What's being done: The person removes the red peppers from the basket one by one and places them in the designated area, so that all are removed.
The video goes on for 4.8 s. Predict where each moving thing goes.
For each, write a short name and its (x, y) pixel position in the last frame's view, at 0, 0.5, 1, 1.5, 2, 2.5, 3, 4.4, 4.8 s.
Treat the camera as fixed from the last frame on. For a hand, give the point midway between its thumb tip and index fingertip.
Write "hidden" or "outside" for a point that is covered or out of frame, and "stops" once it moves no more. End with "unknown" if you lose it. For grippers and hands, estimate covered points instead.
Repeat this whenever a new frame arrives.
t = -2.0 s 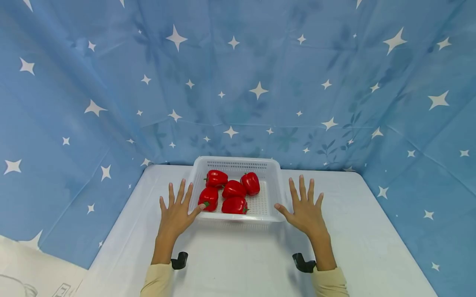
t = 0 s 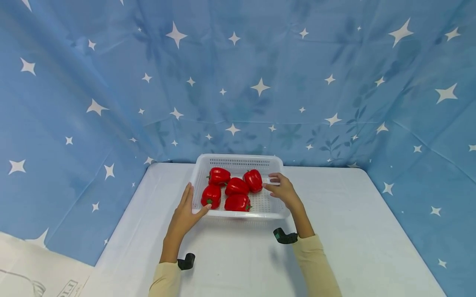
right hand: (270, 181) (265, 181) (263, 179) (261, 179) stops

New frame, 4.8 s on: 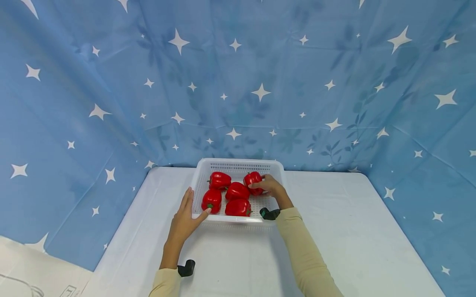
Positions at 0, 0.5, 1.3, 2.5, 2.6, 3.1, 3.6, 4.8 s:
red bell pepper: (254, 183) (254, 182) (257, 176) (277, 170) (280, 170) (288, 172) (299, 174) (314, 195)
right hand: (259, 183) (260, 181) (262, 175) (281, 168) (284, 168) (291, 171) (303, 174) (319, 197)

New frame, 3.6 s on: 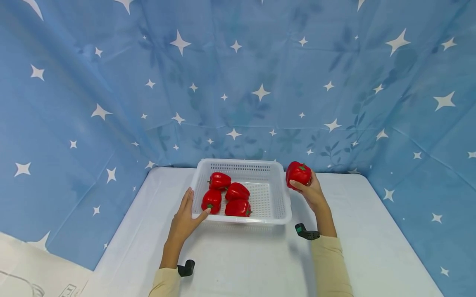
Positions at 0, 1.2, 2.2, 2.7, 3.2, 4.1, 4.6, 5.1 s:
red bell pepper: (298, 175) (313, 195) stops
right hand: (303, 175) (319, 197) (319, 198) (318, 199) (318, 199) (321, 205) (321, 211) (316, 215)

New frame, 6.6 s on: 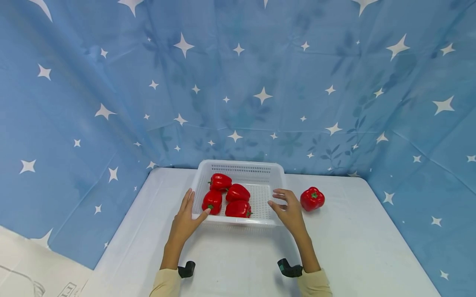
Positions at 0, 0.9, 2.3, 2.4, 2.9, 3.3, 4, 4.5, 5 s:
right hand: (275, 197) (262, 202) (252, 209) (251, 210) (249, 211) stops

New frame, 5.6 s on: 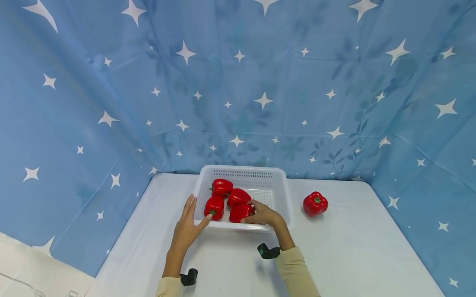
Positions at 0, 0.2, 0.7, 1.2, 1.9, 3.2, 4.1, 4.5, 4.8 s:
red bell pepper: (241, 214) (241, 214) (244, 212) (247, 210) (251, 206) (255, 200) (257, 196) (261, 195) (267, 193)
right hand: (247, 215) (247, 216) (249, 214) (251, 208) (255, 204) (258, 200) (265, 196) (267, 194) (273, 192)

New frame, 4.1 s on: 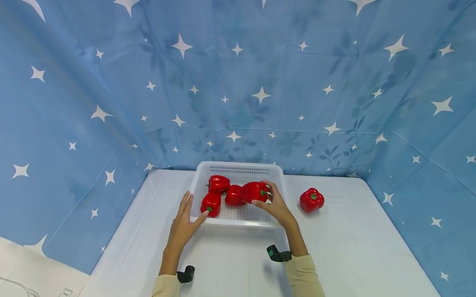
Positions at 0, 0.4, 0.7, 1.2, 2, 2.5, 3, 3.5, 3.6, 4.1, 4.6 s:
red bell pepper: (254, 193) (258, 192) (264, 190) (273, 190) (298, 192) (310, 201) (319, 210) (321, 217) stops
right hand: (262, 193) (264, 191) (270, 189) (280, 190) (305, 191) (314, 201) (324, 209) (325, 215) stops

